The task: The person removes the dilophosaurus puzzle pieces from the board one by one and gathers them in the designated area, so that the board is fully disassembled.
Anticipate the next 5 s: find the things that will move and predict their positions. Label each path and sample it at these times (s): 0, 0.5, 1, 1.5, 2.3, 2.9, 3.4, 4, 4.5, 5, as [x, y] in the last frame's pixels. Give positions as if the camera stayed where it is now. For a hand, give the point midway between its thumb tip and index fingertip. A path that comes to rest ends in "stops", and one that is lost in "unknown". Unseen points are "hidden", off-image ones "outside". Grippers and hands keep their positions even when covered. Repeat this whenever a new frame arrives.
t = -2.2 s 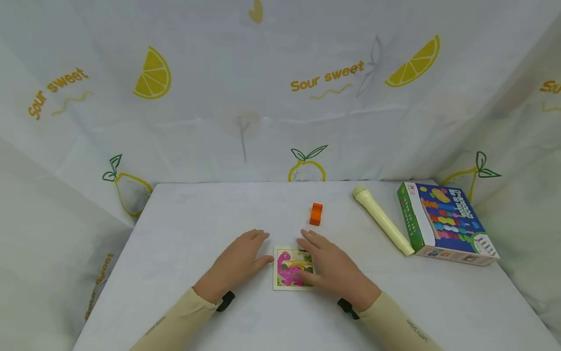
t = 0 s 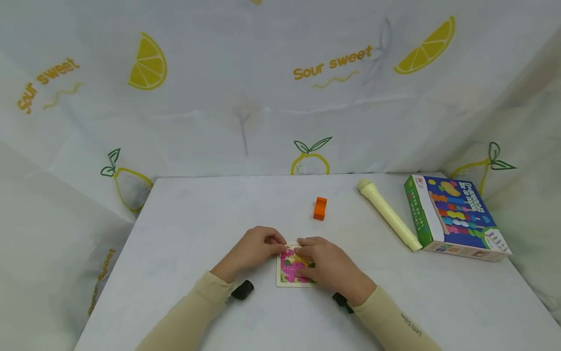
pink dinosaur head puzzle piece: [288, 252] [220, 234] [202, 233] stops
pale cream puzzle piece: [297, 251] [297, 251] [297, 251] [297, 251] [297, 251] [297, 251] [298, 252] [300, 250] [285, 241] [228, 226]
left hand: [292, 249] [227, 231] [206, 230] [206, 229] [293, 246] [304, 255] [304, 254] [304, 248] [287, 239] [229, 224]
right hand: [302, 264] [301, 264] [308, 260] [314, 260] stops

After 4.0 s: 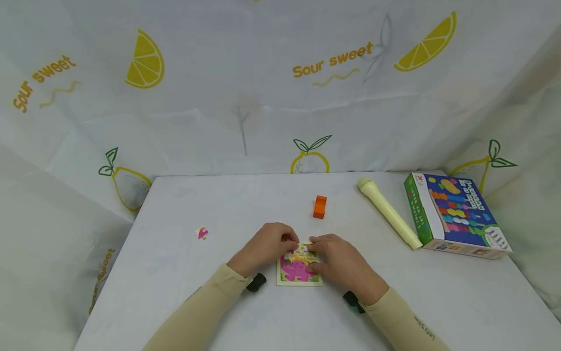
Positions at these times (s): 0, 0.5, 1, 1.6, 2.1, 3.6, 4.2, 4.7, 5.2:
pale cream puzzle piece: [300, 249] [285, 240] [228, 226] [220, 224] stops
cream and green corner puzzle piece: [310, 250] [310, 250] [310, 250] [310, 250] [310, 250] [312, 250] [312, 251] [309, 249] [280, 234]
left hand: [304, 247] [287, 238] [229, 223] [221, 223] [223, 222] [318, 252] [318, 248] [315, 245] [286, 228]

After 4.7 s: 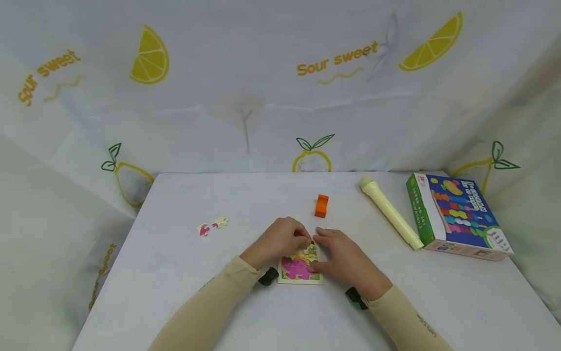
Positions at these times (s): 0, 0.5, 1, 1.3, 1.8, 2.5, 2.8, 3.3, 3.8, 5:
cream and green corner puzzle piece: [310, 248] [282, 233] [244, 217] [239, 217] stops
pink dinosaur neck puzzle piece: [288, 261] [288, 261] [288, 261] [288, 261] [288, 261] [288, 261] [288, 261] [286, 259] [286, 259] [271, 252]
left hand: [316, 244] [288, 227] [248, 212] [244, 212] [242, 212] [285, 250] [290, 259] [291, 263] [292, 262] [273, 250]

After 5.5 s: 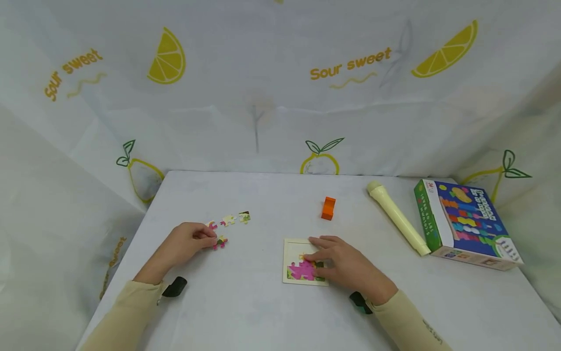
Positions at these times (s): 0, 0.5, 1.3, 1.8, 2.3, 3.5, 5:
pink and yellow puzzle piece: [304, 262] [304, 262] [304, 262] [304, 262] [308, 261] [307, 261] [233, 238]
left hand: [222, 242] [220, 241] [283, 253] [310, 263] [316, 263] [316, 254] [240, 231]

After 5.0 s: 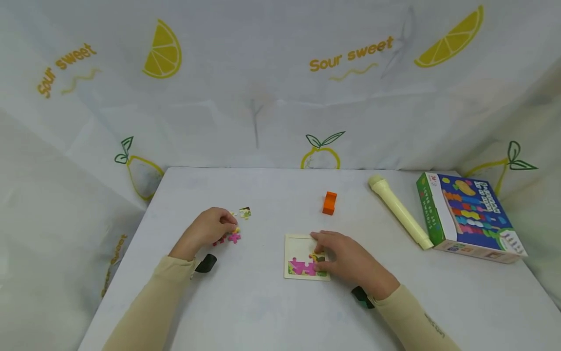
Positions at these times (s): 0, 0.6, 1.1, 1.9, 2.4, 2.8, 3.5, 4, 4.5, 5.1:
green and orange puzzle piece: [318, 257] [318, 257] [318, 257] [318, 257] [319, 259] [319, 258] [296, 244] [251, 229] stops
left hand: [240, 228] [248, 226] [318, 251] [322, 260] [322, 258] [324, 255] [300, 239] [254, 227] stops

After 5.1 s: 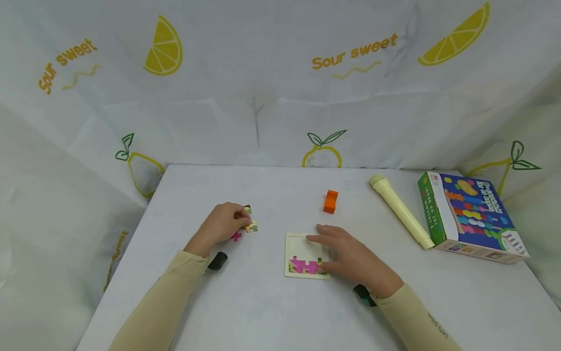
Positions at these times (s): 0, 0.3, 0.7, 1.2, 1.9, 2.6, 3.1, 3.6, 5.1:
pink and green corner puzzle piece: [294, 266] [294, 266] [294, 266] [294, 266] [294, 268] [295, 267] [272, 260] [220, 255] [217, 254]
left hand: [255, 223] [268, 228] [297, 256] [302, 263] [304, 264] [305, 262] [279, 256] [227, 250] [311, 260]
right hand: [320, 255] [319, 266] [321, 268] [320, 268] [321, 268] [320, 268] [319, 268] [319, 258] [325, 254]

